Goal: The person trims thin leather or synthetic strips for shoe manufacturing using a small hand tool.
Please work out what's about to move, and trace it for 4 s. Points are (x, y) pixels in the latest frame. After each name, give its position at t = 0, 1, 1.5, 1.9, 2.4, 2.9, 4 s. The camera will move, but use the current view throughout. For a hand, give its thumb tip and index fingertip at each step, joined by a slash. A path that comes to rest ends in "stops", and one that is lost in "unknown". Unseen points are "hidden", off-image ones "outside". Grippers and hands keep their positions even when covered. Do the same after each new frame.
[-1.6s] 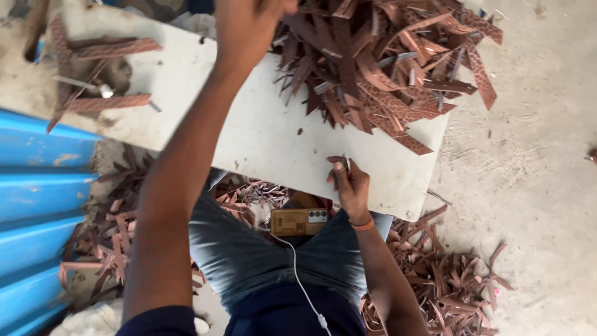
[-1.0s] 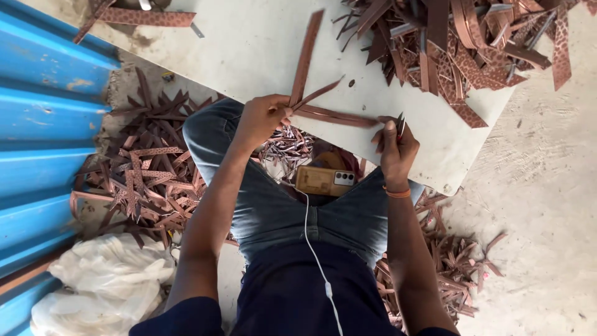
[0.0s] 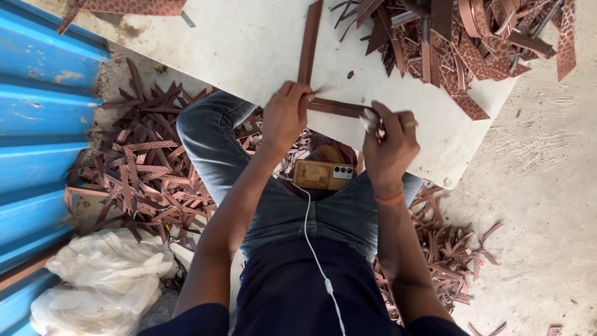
small red-handled thread snips: (374, 126) (337, 109) (332, 116) (341, 116) (324, 107) (317, 104) (324, 110)
thin brown toe strip: (313, 93) hidden hidden hidden hidden hidden (284, 110)
left hand: (310, 96)/(308, 95) (315, 107)/(314, 96) (316, 109)/(311, 100) (305, 100)/(305, 97) (306, 102)/(307, 100) (302, 104)/(303, 103) (294, 103)/(299, 105)
right hand: (367, 115)/(372, 104) (336, 108)/(336, 101) (324, 109)/(324, 102) (327, 116)/(335, 97) (326, 109)/(328, 99) (318, 106)/(322, 99) (318, 109)/(324, 106)

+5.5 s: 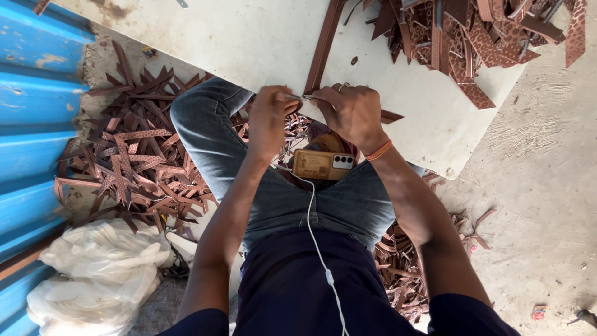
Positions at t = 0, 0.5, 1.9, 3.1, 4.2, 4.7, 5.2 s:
small red-handled thread snips: (312, 98) (339, 111) (413, 106) (340, 86) (332, 98) (343, 97) (329, 90)
thin brown toe strip: (290, 97) (232, 122) hidden hidden hidden hidden hidden
thin brown toe strip: hidden hidden hidden (327, 51) hidden (316, 93) (318, 102)
left hand: (282, 96)/(288, 94) (251, 125)/(259, 127) outside (313, 90)/(308, 76) (318, 101)/(314, 81) (308, 86)/(311, 82) (312, 91)/(313, 84)
right hand: (313, 99)/(317, 97) (322, 111)/(334, 100) (405, 92)/(395, 92) (342, 84)/(334, 68) (319, 98)/(326, 94) (334, 93)/(338, 77) (328, 95)/(333, 85)

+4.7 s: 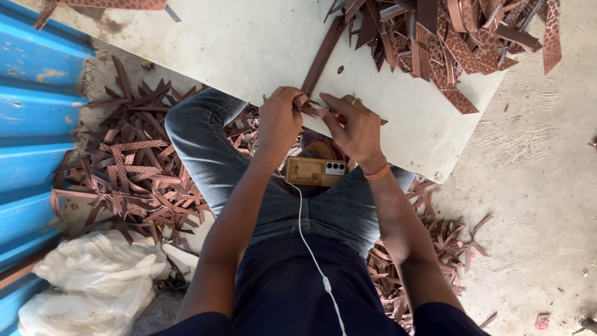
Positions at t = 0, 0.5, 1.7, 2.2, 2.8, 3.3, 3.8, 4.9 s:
small red-handled thread snips: (331, 113) (318, 106) (317, 107) (316, 109) (328, 115) (315, 109) (318, 111) (320, 113)
thin brown toe strip: (306, 109) (309, 117) (310, 120) (300, 119) stops
left hand: (299, 102)/(301, 99) (302, 107)/(303, 100) (304, 106)/(305, 103) (293, 110)/(300, 102) (296, 108)/(300, 104) (295, 106)/(300, 104) (293, 104)/(298, 102) (286, 112)/(293, 105)
right hand: (322, 109)/(325, 94) (317, 111)/(321, 102) (319, 112)/(322, 104) (320, 114)/(323, 104) (323, 114)/(326, 105) (319, 114)/(321, 109) stops

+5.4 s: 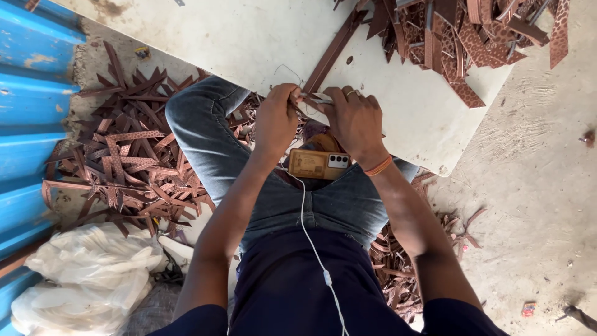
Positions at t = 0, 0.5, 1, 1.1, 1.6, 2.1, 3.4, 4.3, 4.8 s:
small red-handled thread snips: (322, 99) (319, 101) (315, 102) (317, 104) (313, 100) hidden (399, 125) (395, 122) (391, 124)
brown V-shaped sandal strap: (309, 94) (308, 94) (305, 97) (305, 98) (307, 95) (265, 112) hidden hidden hidden
thin brown toe strip: (296, 107) (294, 106) (285, 99) (286, 97) (282, 93) (230, 132) hidden hidden hidden
thin brown toe strip: hidden hidden hidden hidden hidden hidden hidden (272, 39) (292, 47)
left hand: (290, 100)/(295, 91) (283, 102)/(291, 94) (275, 97)/(284, 97) (274, 99)/(284, 96) (264, 85)/(278, 90) (224, 128)/(235, 127) outside (276, 90)/(261, 77) (260, 71)/(264, 63)
right hand: (321, 103)/(329, 94) (316, 102)/(326, 95) (315, 102)/(322, 98) (313, 105)/(322, 98) (313, 100)/(318, 100) (272, 137)/(277, 119) (384, 113)/(380, 112) (381, 109)/(375, 108) (378, 111)/(373, 110)

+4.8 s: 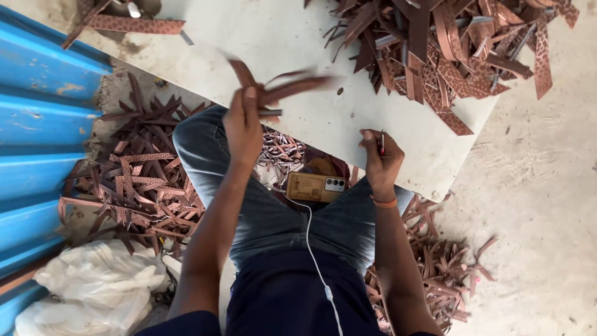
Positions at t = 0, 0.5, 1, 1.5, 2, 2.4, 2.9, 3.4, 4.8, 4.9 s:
small red-handled thread snips: (382, 145) (429, 149) (331, 146) (333, 139) (341, 141) (336, 121) (321, 117) (333, 123) (310, 116) (308, 115)
brown V-shaped sandal strap: (261, 93) (297, 116) (307, 110) stops
thin brown toe strip: (290, 75) (327, 109) (337, 104) (327, 96) (328, 93) (321, 95) (306, 110) (291, 125) stops
left hand: (261, 96)/(266, 89) (290, 112)/(293, 106) (303, 103)/(308, 90) (289, 109)/(296, 98) (302, 113)/(308, 104) (304, 117)/(300, 107) (302, 122)/(302, 110) (298, 113)/(302, 110) stops
right hand: (369, 132)/(365, 132) (417, 136)/(405, 128) (337, 150)/(325, 124) (338, 143)/(326, 123) (345, 144)/(336, 119) (336, 108)/(328, 92) (300, 119)/(308, 120) (316, 126)/(327, 114) (316, 120)/(318, 111) (315, 121)/(317, 111)

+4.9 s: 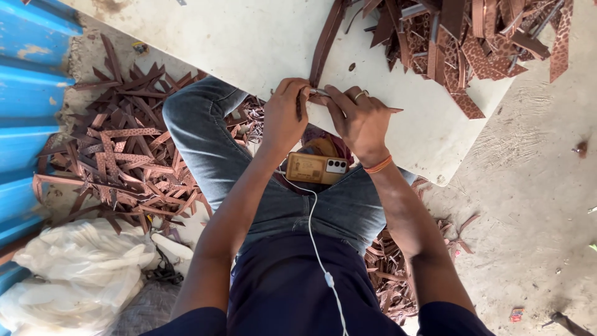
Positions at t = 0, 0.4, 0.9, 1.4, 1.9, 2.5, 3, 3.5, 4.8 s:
small red-handled thread snips: (321, 92) (322, 91) (321, 95) (323, 99) (321, 95) (332, 103) stops
thin brown toe strip: (299, 105) (313, 120) (300, 112) (300, 112) (307, 125) (301, 114) (293, 110) (293, 116) (270, 110)
left hand: (306, 90)/(307, 88) (309, 106)/(313, 93) (304, 94)/(304, 93) (304, 92)/(303, 92) (307, 107)/(309, 98) (305, 97)/(306, 95) (301, 92)/(306, 93) (296, 99)/(296, 93) (255, 102)/(262, 97)

